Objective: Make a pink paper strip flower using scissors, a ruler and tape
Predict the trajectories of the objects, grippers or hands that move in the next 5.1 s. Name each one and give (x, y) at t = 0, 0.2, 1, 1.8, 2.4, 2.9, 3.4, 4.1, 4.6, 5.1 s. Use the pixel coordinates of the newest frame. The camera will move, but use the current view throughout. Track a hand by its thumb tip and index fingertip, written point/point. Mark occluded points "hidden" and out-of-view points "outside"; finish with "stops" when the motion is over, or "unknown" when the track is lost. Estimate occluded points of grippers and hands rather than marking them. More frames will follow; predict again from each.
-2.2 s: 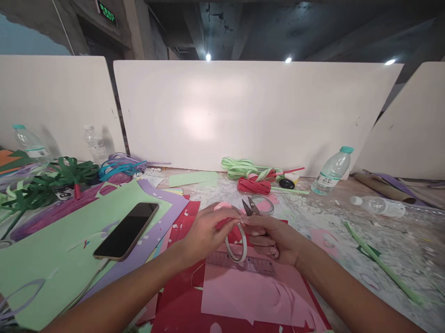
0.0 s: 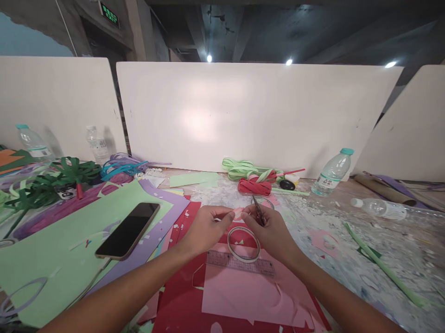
white tape roll: (244, 244) (244, 244) (244, 244) (244, 244) (244, 235) (243, 226) (234, 216) (242, 214) (240, 218) (239, 221)
small scissors: (259, 211) (259, 211) (258, 212) (258, 211) (256, 215) (262, 209) (257, 216) (265, 213) (258, 223) (258, 219)
left hand: (235, 213)/(224, 227) (236, 213)/(225, 227) (242, 217)/(241, 226) (233, 211)/(230, 218) (216, 205)/(222, 195) (230, 213)/(231, 210) (228, 208)/(226, 211) (234, 219)/(239, 214) (232, 221)/(239, 215) (229, 211)/(234, 209)
right hand: (243, 213)/(244, 219) (243, 213)/(244, 219) (242, 214)/(241, 220) (243, 221)/(243, 225) (243, 224)/(248, 228) (253, 215)/(263, 228) (242, 233)/(251, 234) (244, 212)/(253, 226) (245, 225)/(257, 237) (240, 221)/(245, 236)

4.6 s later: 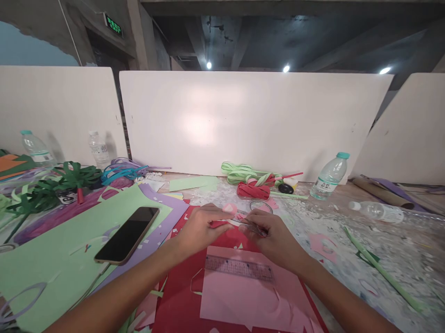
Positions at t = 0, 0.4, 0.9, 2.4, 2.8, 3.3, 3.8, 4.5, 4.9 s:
white tape roll: (238, 222) (237, 224) (230, 236) (234, 249) (234, 250) (234, 248) (248, 259) stops
small scissors: (256, 227) (255, 223) (247, 228) (248, 228) (248, 229) (252, 231) (263, 215) (266, 212) (258, 219)
pink paper circle: hidden hidden (230, 216) (235, 222) (235, 223) (231, 220) (238, 219) (241, 217) (236, 218)
left hand: (230, 224)/(237, 219) (227, 215)/(232, 213) (227, 213)/(231, 216) (235, 224)/(241, 229) (236, 224)/(243, 229) (232, 216)/(234, 220) (232, 220)/(237, 220) (232, 220)/(237, 214) (234, 218)/(237, 216)
right hand: (243, 229)/(254, 240) (237, 225)/(243, 240) (234, 231)/(240, 243) (242, 228)/(237, 235) (242, 229)/(239, 236) (238, 245)/(232, 227) (245, 218)/(253, 232) (249, 219)/(256, 224) (243, 222)/(242, 228)

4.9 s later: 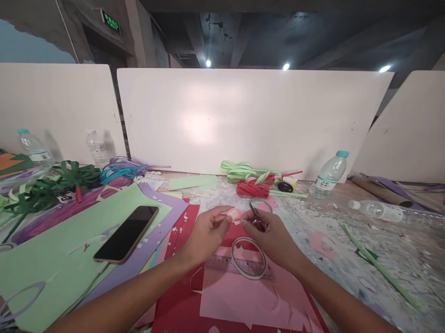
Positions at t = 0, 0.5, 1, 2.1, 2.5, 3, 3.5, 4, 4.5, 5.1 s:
left hand: (234, 217)/(237, 215) (235, 217)/(236, 228) (234, 218)/(238, 231) (239, 220)/(241, 231) (236, 215)/(239, 227) (238, 216)/(238, 230) (237, 218)/(235, 231) (234, 219)/(236, 230) (234, 217)/(234, 227) (234, 215)/(238, 216)

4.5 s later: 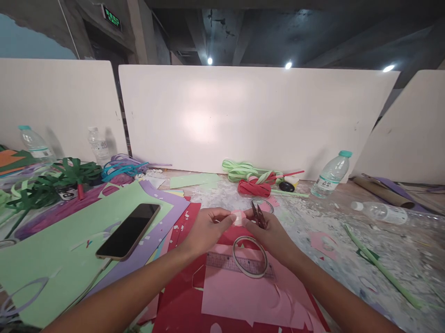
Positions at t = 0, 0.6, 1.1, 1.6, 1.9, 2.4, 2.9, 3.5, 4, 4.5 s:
left hand: (236, 216)/(237, 226) (237, 214)/(240, 215) (237, 223)/(245, 224) (236, 223)/(246, 228) (235, 223)/(244, 229) (233, 224)/(240, 227) (207, 208)/(214, 203) (235, 211)/(230, 205) (232, 220)/(239, 220) (234, 222)/(241, 227)

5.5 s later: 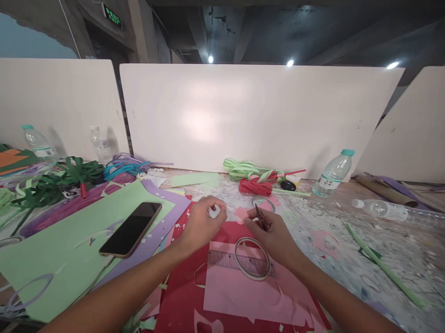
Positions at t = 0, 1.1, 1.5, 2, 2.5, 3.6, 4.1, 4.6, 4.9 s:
small scissors: (262, 219) (262, 220) (260, 221) (259, 222) (259, 221) (257, 223) (253, 222) (243, 252) (243, 252)
pink paper circle: (241, 215) (244, 215) (244, 217) (243, 217) (242, 216) (239, 220) (227, 208) stops
left hand: (222, 209)/(226, 211) (236, 219)/(245, 223) (236, 221)/(246, 227) (234, 223)/(242, 228) (238, 222)/(241, 223) (236, 217)/(236, 229) (224, 207)/(225, 214) (225, 211)/(223, 217) (225, 212)/(224, 217)
right hand: (245, 219)/(246, 225) (243, 218)/(246, 227) (242, 221)/(246, 231) (243, 222)/(248, 232) (243, 220)/(246, 229) (243, 225)/(245, 232) (244, 229)/(244, 224) (259, 213)/(258, 218) (249, 213)/(249, 213)

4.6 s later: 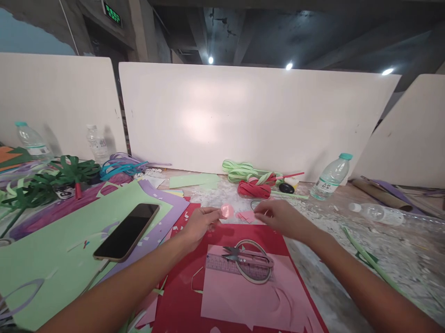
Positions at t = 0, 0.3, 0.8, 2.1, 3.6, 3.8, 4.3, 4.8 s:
pink paper circle: (227, 212) (226, 212) (226, 212) (227, 205) (233, 206) (233, 207) (234, 208) (236, 210)
long pink paper strip: hidden hidden (244, 216) (269, 241) (241, 258) stops
left hand: (224, 214)/(222, 220) (223, 215)/(223, 220) (224, 214)/(224, 219) (223, 207)/(224, 213) (230, 210)/(227, 222) (231, 211)/(224, 224) (231, 214)/(224, 227) (233, 215)/(229, 227)
right hand: (258, 216)/(256, 221) (247, 216)/(247, 215) (244, 210)/(249, 217) (247, 207)/(247, 210) (235, 216)/(236, 224) stops

